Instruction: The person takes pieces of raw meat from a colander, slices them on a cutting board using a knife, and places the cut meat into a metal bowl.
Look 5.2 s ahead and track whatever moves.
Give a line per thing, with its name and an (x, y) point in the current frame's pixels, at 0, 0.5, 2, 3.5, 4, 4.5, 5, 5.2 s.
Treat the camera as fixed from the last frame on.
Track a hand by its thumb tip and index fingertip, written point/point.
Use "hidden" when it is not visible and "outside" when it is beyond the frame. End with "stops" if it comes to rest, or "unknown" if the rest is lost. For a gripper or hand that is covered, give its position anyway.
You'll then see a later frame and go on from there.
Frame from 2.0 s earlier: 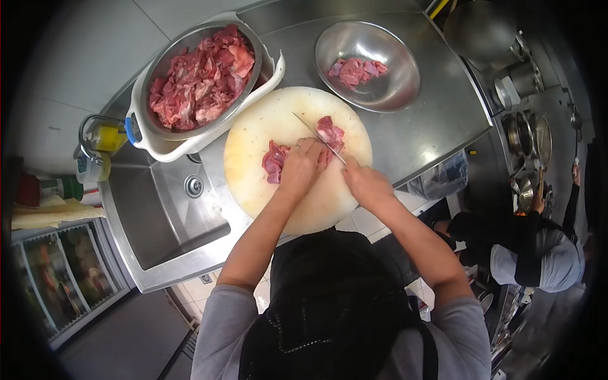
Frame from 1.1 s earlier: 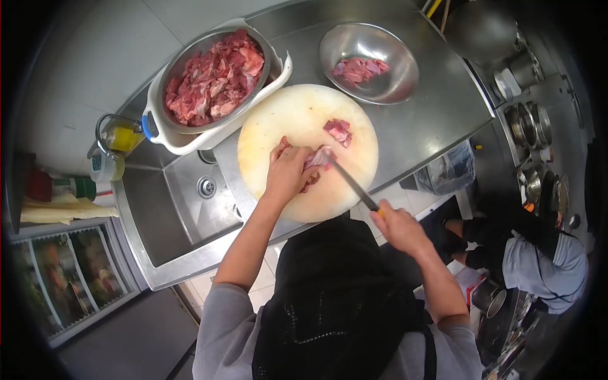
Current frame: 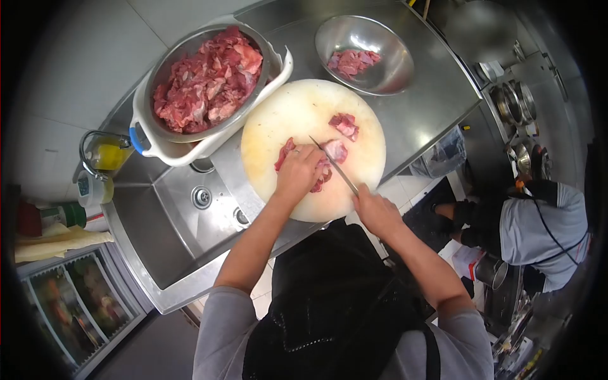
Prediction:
knife with yellow handle: (345, 178) (361, 185) (343, 191) (360, 201) (357, 201) (347, 200) (333, 203) (329, 211)
raw meat piece with white sinew: (309, 161) (308, 169) (311, 158) (310, 172) (304, 178) (306, 181) (303, 181) (306, 177)
left hand: (322, 164)/(321, 158) (306, 173)/(303, 153) (319, 172)/(315, 165) (308, 190)/(308, 175) (296, 194)/(286, 177) (301, 200)/(295, 192) (298, 200)/(289, 185) (303, 197)/(296, 188)
right hand: (354, 198)/(363, 196) (375, 206)/(385, 202) (352, 213)/(363, 211) (373, 221)/(382, 219) (370, 220)/(381, 216) (359, 222)/(369, 216) (346, 226)/(358, 222) (340, 229)/(351, 225)

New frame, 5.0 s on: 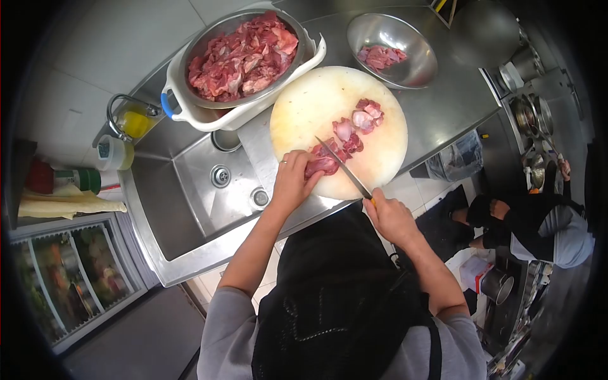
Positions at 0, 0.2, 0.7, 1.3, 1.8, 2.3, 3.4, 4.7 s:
knife with yellow handle: (355, 180) (351, 189) (326, 158) (371, 197) (412, 136) (384, 138) (440, 129) (419, 140)
raw meat piece with white sinew: (328, 157) (333, 154) (338, 151) (339, 151) (345, 126) (326, 123) (382, 53) (382, 53)
left hand: (322, 174)/(314, 158) (327, 172)/(321, 161) (325, 168)/(323, 163) (320, 176)/(318, 162) (350, 131)/(337, 111) (362, 97)/(353, 93) (343, 176)/(345, 171) (228, 39)/(227, 28)
right hand: (367, 203)/(377, 201) (360, 207)/(371, 205) (340, 181)/(349, 177) (383, 216)/(392, 214) (419, 160)/(427, 160) (390, 150)/(393, 154) (446, 145)/(448, 151) (416, 158)/(422, 165)

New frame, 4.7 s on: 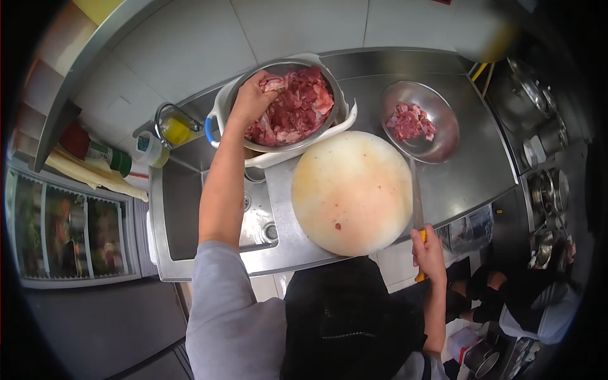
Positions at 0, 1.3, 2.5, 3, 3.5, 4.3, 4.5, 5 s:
knife with yellow handle: (419, 215) (434, 212) (431, 218) (442, 220) (426, 212) (436, 223) (429, 217) (433, 213)
long strip of red meat: (274, 95) (368, 196) (361, 195) (361, 195) (353, 195) (362, 192) (361, 192) (346, 205)
small fatty meat scrap: (273, 84) (365, 180) (367, 175) (406, 130) hidden hidden hidden hidden
left hand: (273, 92)/(274, 80) (368, 186)/(363, 178) (364, 184)/(363, 177) (399, 142)/(395, 128) (365, 199)/(357, 188) (369, 195)/(364, 180) (371, 189)/(367, 177) (338, 210)/(342, 194)
right hand: (412, 231)/(417, 238) (430, 228)/(434, 235) (429, 233)/(434, 239) (439, 235)/(441, 241) (424, 226)/(431, 229) (432, 237)/(436, 241) (428, 230)/(434, 236) (432, 227)/(436, 232)

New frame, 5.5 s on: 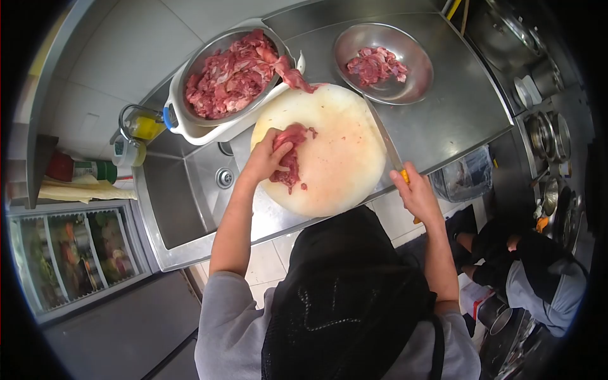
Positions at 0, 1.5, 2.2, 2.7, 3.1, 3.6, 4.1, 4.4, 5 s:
knife with yellow handle: (394, 158) (362, 161) (340, 164) (336, 161) (350, 176) (344, 168) (367, 170) (353, 197) (334, 193)
long strip of red meat: (288, 152) (316, 143) (314, 145) (316, 150) (320, 156) (320, 155) (316, 162) stops
left hand: (293, 147)/(285, 139) (318, 159)/(312, 145) (318, 153)/(317, 145) (322, 160)/(321, 153) (322, 162)/(321, 157) (322, 163)/(321, 157) (311, 176)/(305, 152) (310, 178)/(305, 157) (310, 177)/(310, 167)
right hand: (393, 173)/(404, 178) (370, 180)/(381, 180) (354, 177)/(357, 176) (353, 179)/(357, 178) (363, 193)/(366, 191) (357, 186)/(363, 187) (377, 189)/(386, 189) (367, 208)/(375, 208) (341, 211)/(350, 212)

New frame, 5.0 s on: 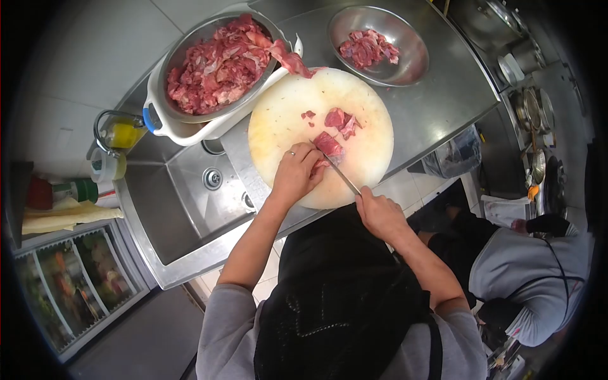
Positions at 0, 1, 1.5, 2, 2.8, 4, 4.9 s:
knife with yellow handle: (348, 181) (346, 183) (363, 167) (345, 191) (332, 178) (418, 173) (433, 171)
long strip of red meat: (323, 152) (326, 151) (309, 151) (289, 141) (307, 136) (336, 117) (378, 61)
left hand: (321, 167)/(321, 157) (314, 165)/(317, 157) (315, 161)/(306, 149) (285, 139)/(285, 139) (295, 160)/(291, 154) (355, 127)/(354, 112) (276, 47)/(256, 37)
right hand: (358, 200)/(367, 200) (357, 201)/(365, 202) (372, 184)/(380, 184) (363, 207)/(369, 204) (343, 190)/(352, 189) (428, 195)/(432, 197) (438, 186)/(439, 191)

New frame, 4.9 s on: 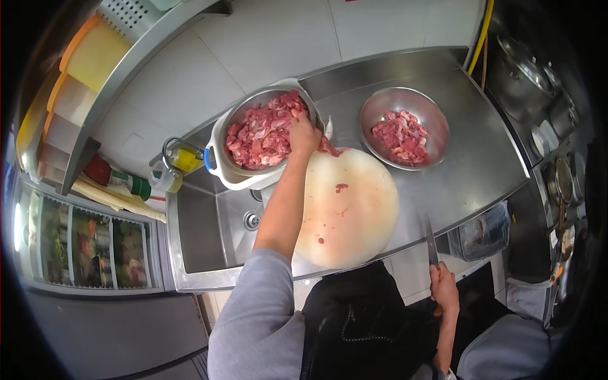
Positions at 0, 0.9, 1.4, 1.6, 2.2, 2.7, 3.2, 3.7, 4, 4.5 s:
knife with yellow handle: (432, 252) (411, 242) (413, 240) (412, 242) (420, 244) (415, 243) (397, 229) (344, 225) (342, 223) (349, 235)
tapered flap of raw meat: (321, 142) (278, 118) hidden hidden hidden hidden hidden hidden hidden hidden
ragged strip of raw meat: hidden (264, 132) (234, 102) (249, 104) (325, 198) (325, 184) (329, 199) stops
left hand: (312, 126)/(299, 115) (276, 131)/(267, 117) (237, 85)/(235, 78) (253, 88)/(247, 84) (320, 201)/(315, 197) (315, 184)/(308, 176) (328, 217)/(321, 199) (323, 215)/(321, 204) stops
right hand: (433, 267)/(435, 272) (412, 255)/(417, 261) (412, 257)/(417, 263) (412, 259)/(417, 264) (419, 260)/(424, 266) (414, 257)/(421, 263) (400, 245)/(407, 248) (354, 240)/(361, 240) (351, 238)/(357, 239) (359, 248)/(362, 246)

